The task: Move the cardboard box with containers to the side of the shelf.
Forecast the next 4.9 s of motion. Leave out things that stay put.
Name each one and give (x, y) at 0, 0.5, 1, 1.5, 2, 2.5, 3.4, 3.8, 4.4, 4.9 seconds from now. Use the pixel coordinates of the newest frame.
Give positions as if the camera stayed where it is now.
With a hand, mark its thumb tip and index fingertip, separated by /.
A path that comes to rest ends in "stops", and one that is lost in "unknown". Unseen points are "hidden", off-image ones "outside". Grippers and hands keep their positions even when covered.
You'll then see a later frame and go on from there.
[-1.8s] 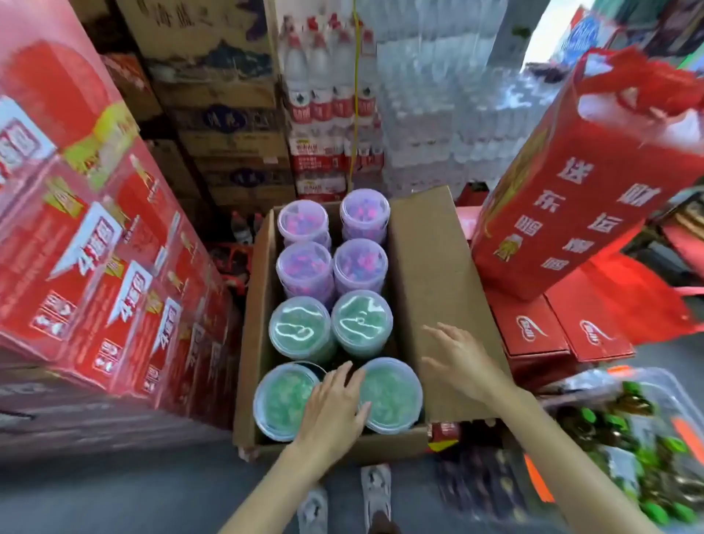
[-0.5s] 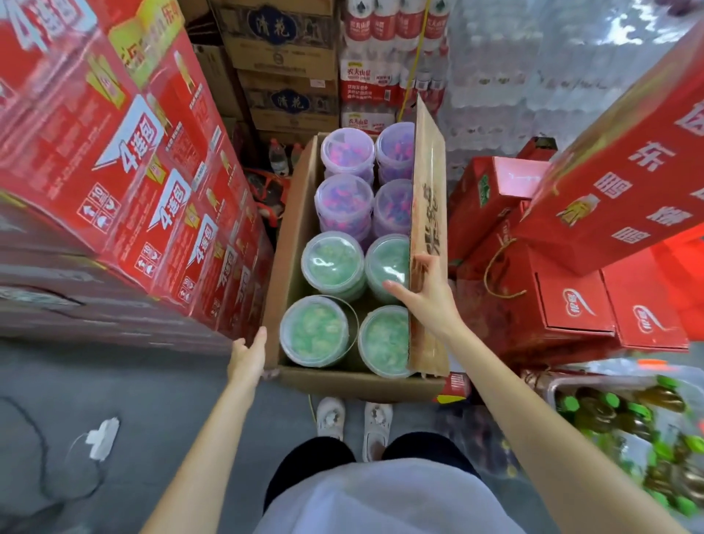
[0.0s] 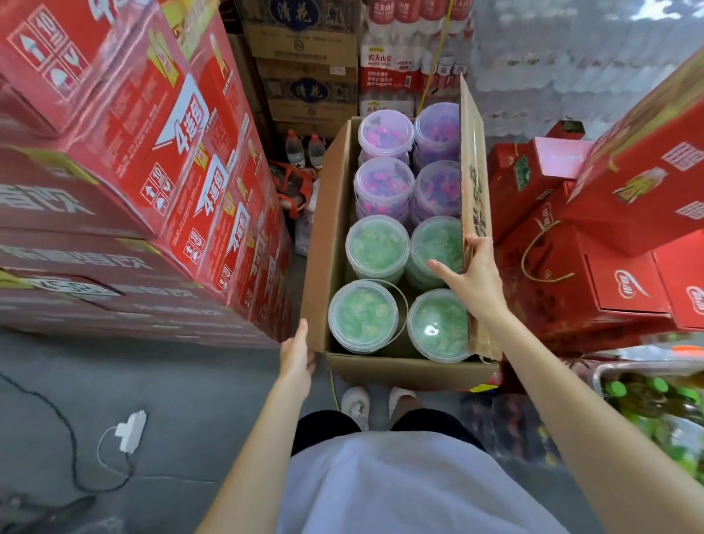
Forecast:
open cardboard box: (398, 251) (399, 251) (405, 250) (415, 240) (416, 235) (414, 245) (338, 533) outside outside outside
clear tub of green pods: (363, 316) (363, 316) (363, 316) (363, 316) (364, 317) (360, 322) outside outside outside outside
clear tub of green pods: (441, 326) (441, 326) (441, 326) (441, 326) (464, 321) (462, 331) outside outside outside outside
left hand: (304, 316)/(306, 332) (295, 328)/(299, 337) (296, 346)/(285, 332) (312, 208)/(297, 189) (310, 212)/(298, 176) (305, 222)/(297, 187) outside outside outside outside
right hand: (430, 260)/(467, 236) (430, 262)/(470, 235) (480, 251)/(519, 218) (523, 228)/(537, 205) (545, 234)/(553, 190) (535, 235)/(547, 196) (461, 453)/(442, 405) (203, 498)/(161, 459) outside outside

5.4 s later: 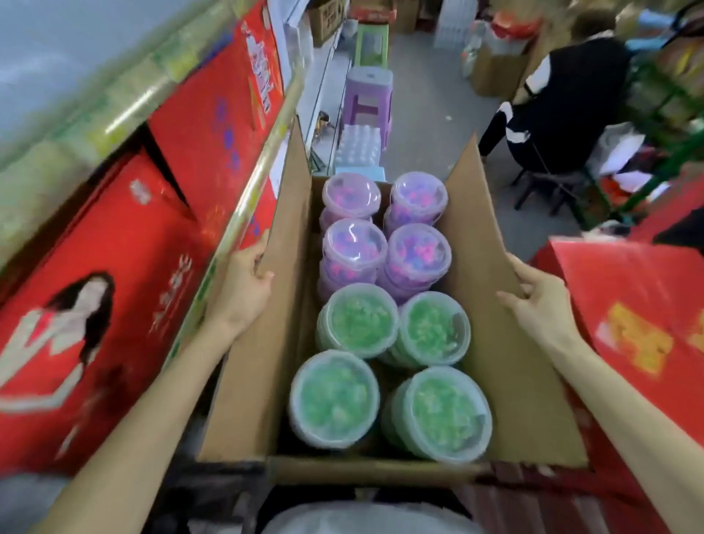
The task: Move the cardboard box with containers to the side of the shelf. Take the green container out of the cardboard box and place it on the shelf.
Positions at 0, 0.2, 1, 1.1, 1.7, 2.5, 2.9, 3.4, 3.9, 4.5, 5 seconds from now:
open cardboard box: (391, 319) (381, 244) (381, 134) (377, 133) (361, 131) (361, 126) (359, 125) (354, 128) stops
clear tub of green pods: (334, 399) (323, 290) (356, 134) (351, 130) (341, 135) (343, 132) (343, 132) (340, 148) (341, 147) (345, 134) (353, 87)
clear tub of green pods: (444, 415) (428, 292) (418, 126) (409, 126) (383, 136) (383, 135) (383, 135) (383, 135) (383, 137) (377, 116) (385, 70)
left hand: (270, 270)/(266, 226) (288, 178)/(289, 146) (327, 79)/(321, 64) (324, 80)/(318, 67) (324, 100)/(318, 89) (329, 103)/(319, 93) (338, 130)/(326, 129) (337, 148)/(327, 156) (338, 143)/(332, 151) (341, 131)/(336, 136) (355, 88)/(351, 95)
right hand: (499, 301)/(502, 251) (476, 203)/(480, 165) (434, 79)/(431, 60) (428, 80)/(428, 64) (404, 103)/(401, 89) (412, 103)/(413, 94) (409, 124)/(414, 118) (382, 144)/(387, 152) (381, 144)/(391, 154) (385, 122)/(385, 123) (399, 63)/(392, 67)

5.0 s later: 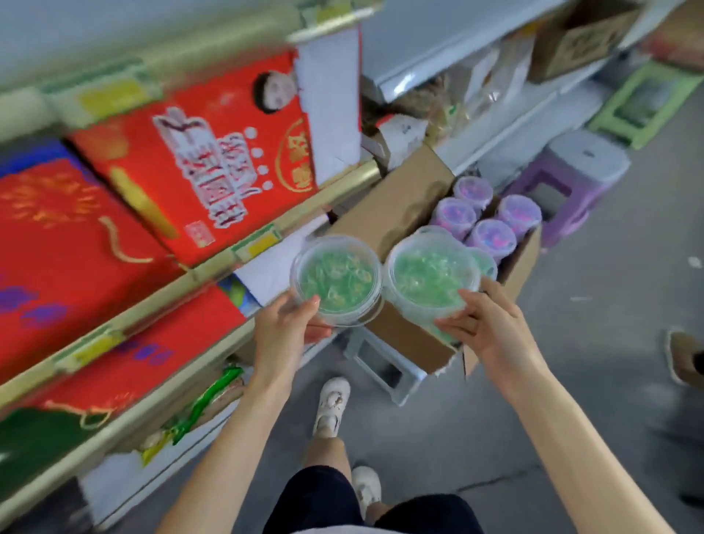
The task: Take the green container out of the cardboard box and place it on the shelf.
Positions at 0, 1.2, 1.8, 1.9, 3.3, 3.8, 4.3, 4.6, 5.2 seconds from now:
clear tub of green pods: (431, 277) hidden outside outside outside outside outside outside outside

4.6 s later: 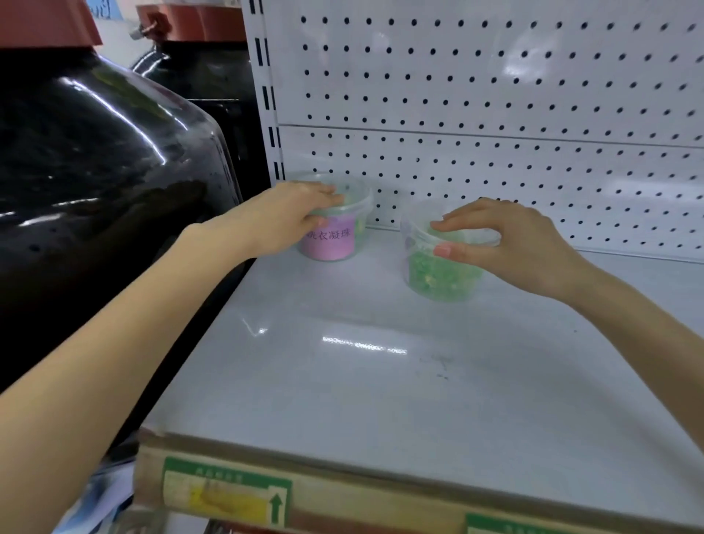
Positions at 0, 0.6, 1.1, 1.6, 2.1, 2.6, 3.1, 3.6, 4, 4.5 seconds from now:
clear tub of green pods: (445, 253) (431, 241) (418, 232) (400, 231) (403, 220) (405, 219) (420, 223) stops
left hand: (324, 217)/(344, 188) (331, 209)/(330, 181) (330, 207)/(327, 179) (330, 211)/(327, 182) (331, 209)/(328, 182) (332, 208)/(326, 190) (451, 238)/(451, 183) unknown
right hand: (433, 244)/(429, 223) (428, 238)/(418, 216) (388, 205)/(402, 192) (388, 225)/(389, 197) (393, 216)/(382, 189) (397, 214)/(386, 191) (505, 267)/(494, 214) unknown

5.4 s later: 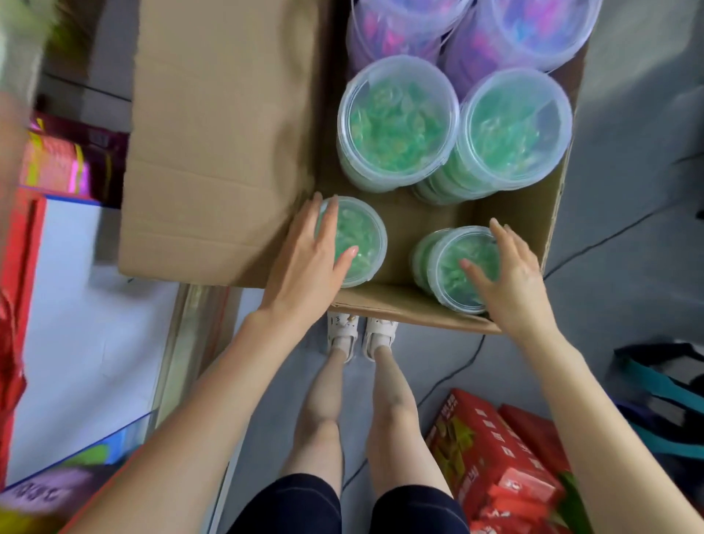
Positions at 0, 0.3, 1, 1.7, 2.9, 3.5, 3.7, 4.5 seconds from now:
clear tub of green pods: (350, 241) (350, 240) (368, 252) (364, 266) hidden hidden hidden hidden
clear tub of green pods: (468, 270) (467, 269) (457, 266) (514, 280) hidden hidden hidden hidden
left hand: (351, 245)/(328, 197) (371, 245)/(332, 184) (353, 245)/(344, 221) (332, 264)/(327, 243) unknown
right hand: (464, 259)/(497, 216) (464, 251)/(485, 219) (472, 244)/(475, 231) (583, 253)/(570, 255) unknown

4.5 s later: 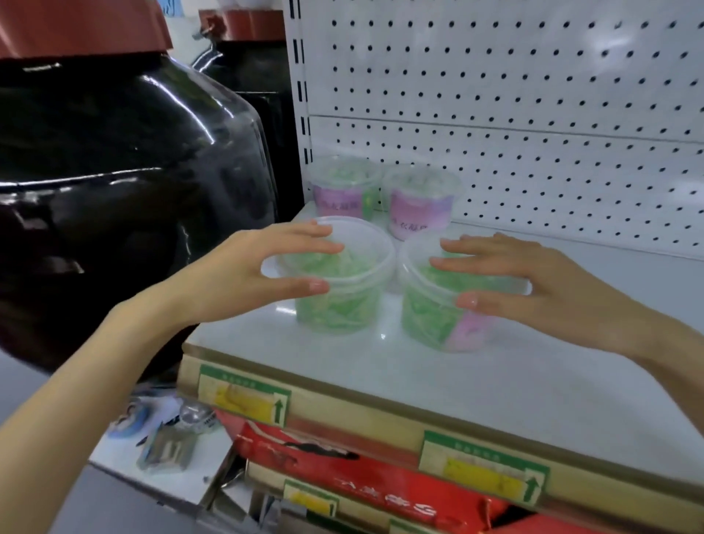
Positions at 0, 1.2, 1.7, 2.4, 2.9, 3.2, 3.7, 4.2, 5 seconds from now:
clear tub of green pods: (338, 275) (302, 246) (300, 244) (302, 247) (299, 248) (300, 247) (300, 238) (310, 231) (310, 237)
clear tub of green pods: (453, 293) (396, 254) (396, 253) (396, 254) (396, 255) (395, 255) (391, 253) (387, 248) (395, 256)
left hand: (329, 282)/(350, 243) (287, 256)/(303, 205) (313, 248)/(303, 219) (300, 251)/(317, 215) (295, 253)/(308, 221) (304, 252)/(315, 216) (302, 237)/(310, 206) (311, 230)/(316, 201) (334, 228)/(333, 188)
right hand: (451, 299)/(426, 261) (420, 268)/(409, 222) (412, 259)/(410, 227) (411, 256)/(410, 228) (413, 256)/(411, 229) (413, 256)/(409, 228) (408, 260)/(403, 221) (399, 253)/(390, 227) (442, 276)/(440, 227)

